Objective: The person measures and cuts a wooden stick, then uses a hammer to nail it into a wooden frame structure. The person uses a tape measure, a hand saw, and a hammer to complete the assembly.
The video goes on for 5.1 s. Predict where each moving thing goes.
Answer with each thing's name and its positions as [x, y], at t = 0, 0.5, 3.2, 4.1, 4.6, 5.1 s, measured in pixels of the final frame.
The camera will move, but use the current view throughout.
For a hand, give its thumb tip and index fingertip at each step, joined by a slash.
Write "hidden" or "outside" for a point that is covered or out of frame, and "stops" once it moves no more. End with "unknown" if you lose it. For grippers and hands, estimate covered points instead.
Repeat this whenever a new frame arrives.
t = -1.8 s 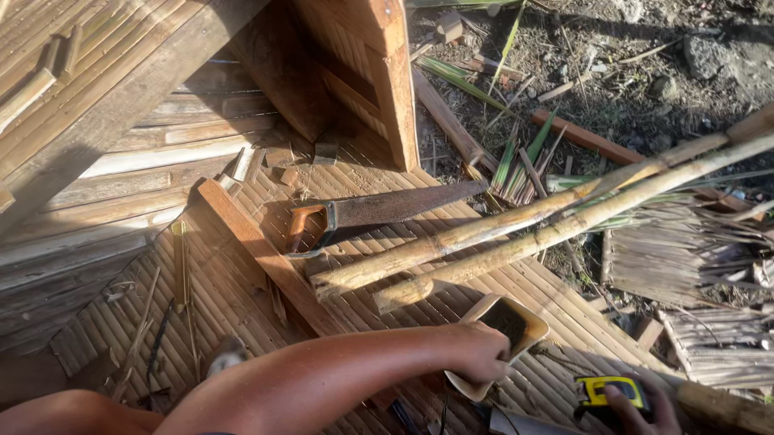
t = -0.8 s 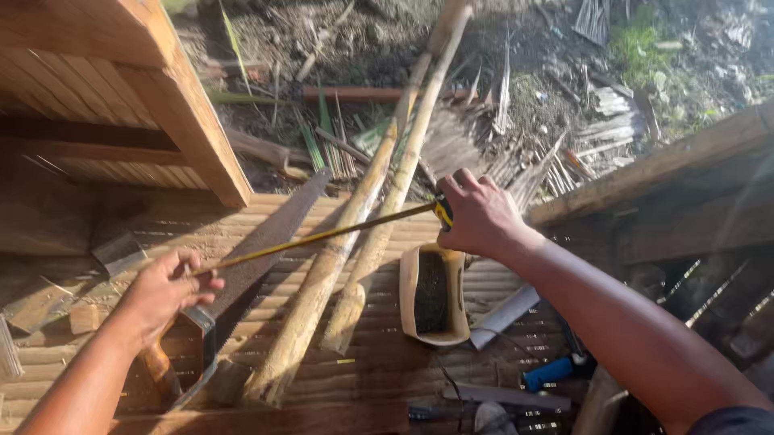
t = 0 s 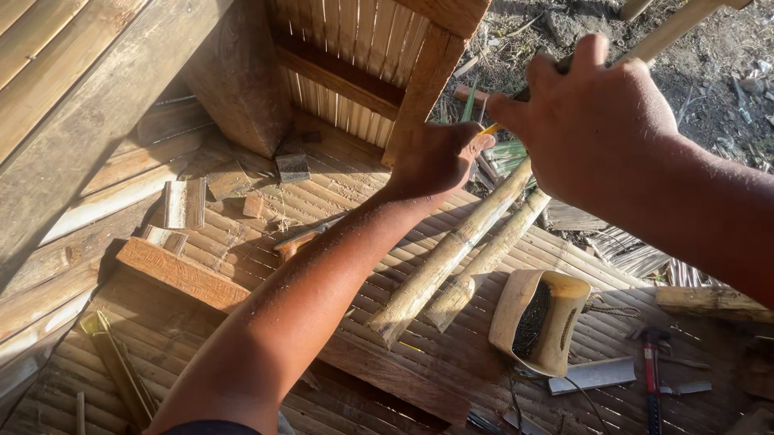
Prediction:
yellow and black tape measure: [544, 85] outside outside [588, 136] [563, 315] [583, 341]
left hand: [484, 149]/[475, 152] [386, 215]/[380, 212] [471, 5]/[466, 14] [510, 146]/[497, 151] [501, 254]/[496, 252] [512, 281]/[499, 272]
right hand: [543, 131]/[504, 96] [632, 44]/[607, 2] outside [573, 159]/[578, 122] [526, 281]/[518, 280] [523, 295]/[538, 317]

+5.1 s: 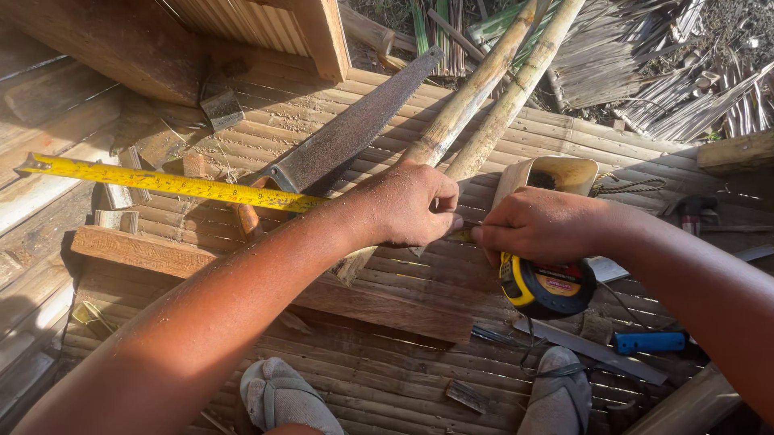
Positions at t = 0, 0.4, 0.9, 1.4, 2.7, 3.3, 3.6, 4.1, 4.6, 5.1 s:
yellow and black tape measure: [547, 284] [559, 284] [558, 283] [553, 281] [622, 252] [648, 232] [608, 236] [599, 244] [561, 202] [446, 151]
long slim bamboo stick: [514, 97] [514, 97] [514, 97] [514, 97] [514, 97] [514, 97] [514, 97] [515, 74] [448, 127] [323, 236]
long thick bamboo stick: [460, 109] [460, 109] [460, 109] [460, 109] [433, 68] [355, 121] stops
left hand: [452, 226]/[438, 216] [427, 222]/[441, 224] [414, 218]/[442, 226] [416, 212]/[442, 220] [304, 221]/[290, 162] [362, 192]/[363, 175] [412, 238]/[403, 237] [411, 239]/[413, 247] [304, 333]/[310, 329] outside
right hand: [467, 241]/[495, 261] [468, 242]/[502, 269] [470, 242]/[505, 271] [468, 240]/[498, 267] [565, 210]/[578, 239] [589, 183]/[604, 212] [559, 200]/[569, 217] [541, 215]/[563, 230] [492, 203]/[520, 210] [399, 173]/[425, 171]

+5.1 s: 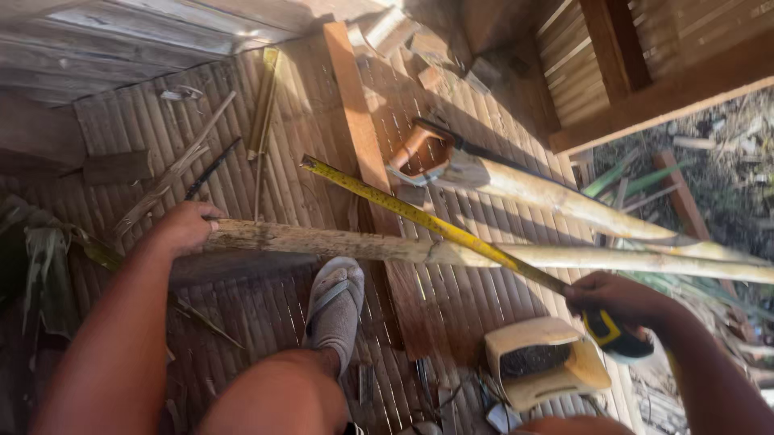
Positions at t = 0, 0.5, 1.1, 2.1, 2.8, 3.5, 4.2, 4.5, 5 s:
yellow and black tape measure: [617, 335] [545, 331] [532, 324] [518, 336] [520, 350] [516, 321] [509, 338] [510, 340] [496, 337]
long slim bamboo stick: [496, 255] [415, 284] [377, 288] [401, 291] [413, 313] [415, 289] [529, 296] [521, 288] [488, 285]
left hand: [226, 222]/[230, 214] [232, 263]/[231, 258] [182, 278]/[206, 276] [231, 287]/[239, 273] [252, 307]/[249, 294] [238, 296]/[242, 283] [465, 301]/[466, 309] [451, 301]/[449, 317] [396, 309]/[392, 315]
right hand: [571, 296]/[582, 318] [498, 306]/[513, 324] [484, 304]/[499, 316] [492, 314]/[513, 330] [496, 328]/[514, 341] [487, 296]/[509, 303] [469, 307]/[486, 316] [467, 310]/[480, 312] [452, 308]/[472, 315]

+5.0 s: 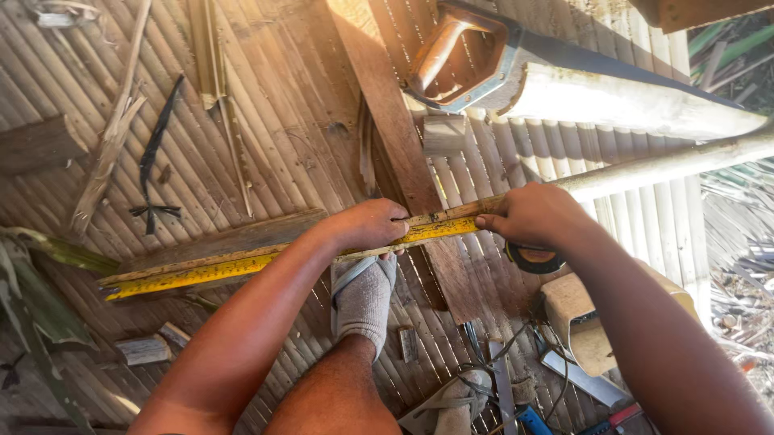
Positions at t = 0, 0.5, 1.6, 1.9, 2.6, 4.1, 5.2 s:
yellow and black tape measure: [535, 256] [513, 257] [538, 235] [549, 278] [529, 315] [591, 301] [591, 301]
hand saw: [526, 66] [526, 66] [526, 66] [526, 66] [526, 66] [526, 66] [712, 87]
long slim bamboo stick: [532, 199] [520, 198] [526, 205] [516, 208] [512, 206] [654, 213] [638, 211]
long thick bamboo stick: [635, 103] [635, 103] [635, 103] [635, 103] [635, 103] outside outside
left hand: [407, 229]/[402, 234] [412, 224]/[392, 242] [412, 228]/[398, 242] [413, 232]/[404, 243] [417, 224]/[400, 235] [429, 228]/[410, 235] [464, 231]/[439, 242]
right hand: [479, 225]/[502, 228] [468, 222]/[493, 222] [516, 229]/[518, 223] [505, 244]/[527, 251] [483, 291]/[489, 288] [478, 194]/[483, 169] [487, 67]/[545, 47]

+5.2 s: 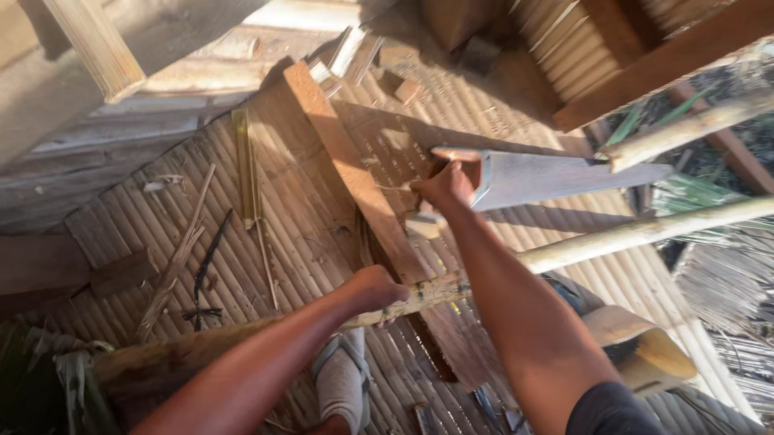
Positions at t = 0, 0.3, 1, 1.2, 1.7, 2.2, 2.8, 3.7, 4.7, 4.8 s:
hand saw: [532, 178] [563, 225] [517, 293] [517, 306] [393, 274] [367, 271] [376, 275] [376, 284] [379, 249] [382, 228]
long slim bamboo stick: [526, 262] [493, 294] [473, 284] [464, 276] [435, 263] [418, 261] [436, 252] [434, 242] [453, 235] [460, 230]
left hand: [407, 294]/[392, 307] [403, 297]/[396, 310] [366, 273]/[358, 267] [370, 276]/[350, 275] [369, 251]/[362, 261] [363, 253]/[341, 254] [366, 245]/[339, 257] [369, 240]/[349, 247] stops
right hand: [410, 185]/[449, 168] [474, 211]/[484, 221] [445, 330]/[465, 346] [448, 366]/[466, 366] [368, 394]/[367, 387] [344, 378]/[345, 380] [361, 370]/[361, 370] [364, 372]/[370, 362] [372, 331]/[375, 333] [367, 339]/[373, 341]

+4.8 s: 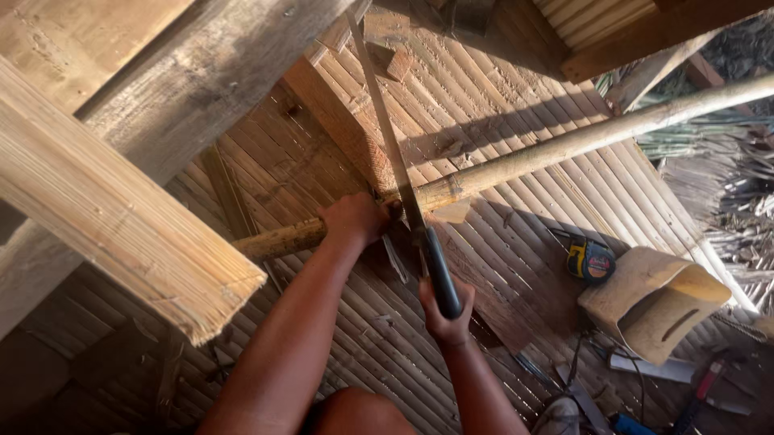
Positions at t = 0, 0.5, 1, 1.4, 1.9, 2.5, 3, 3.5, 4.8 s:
hand saw: [408, 199] [403, 207] [408, 224] [399, 202] [396, 207] [591, 321] [504, 174] [436, 219] [436, 219]
long slim bamboo stick: [496, 173] [504, 172] [496, 151] [502, 152] [506, 144] [610, 84] [610, 84] [599, 138] [648, 195]
short bamboo piece: hidden hidden hidden hidden hidden [254, 264] outside outside hidden
red-handled claw hammer: [705, 387] [705, 387] [705, 387] [705, 387] [705, 387] [705, 387] [705, 387] [705, 387] [668, 426]
left hand: [394, 213]/[370, 231] [394, 209]/[369, 227] [382, 203]/[365, 221] [388, 203]/[365, 215] [384, 203]/[365, 214] [351, 246]/[346, 211] outside outside unknown
right hand: [430, 320]/[434, 319] [430, 320]/[431, 323] [441, 338]/[440, 335] [437, 304]/[440, 305] [440, 318]/[442, 319] outside [518, 289]/[533, 280] [559, 188]/[552, 179] [656, 414]/[683, 423]

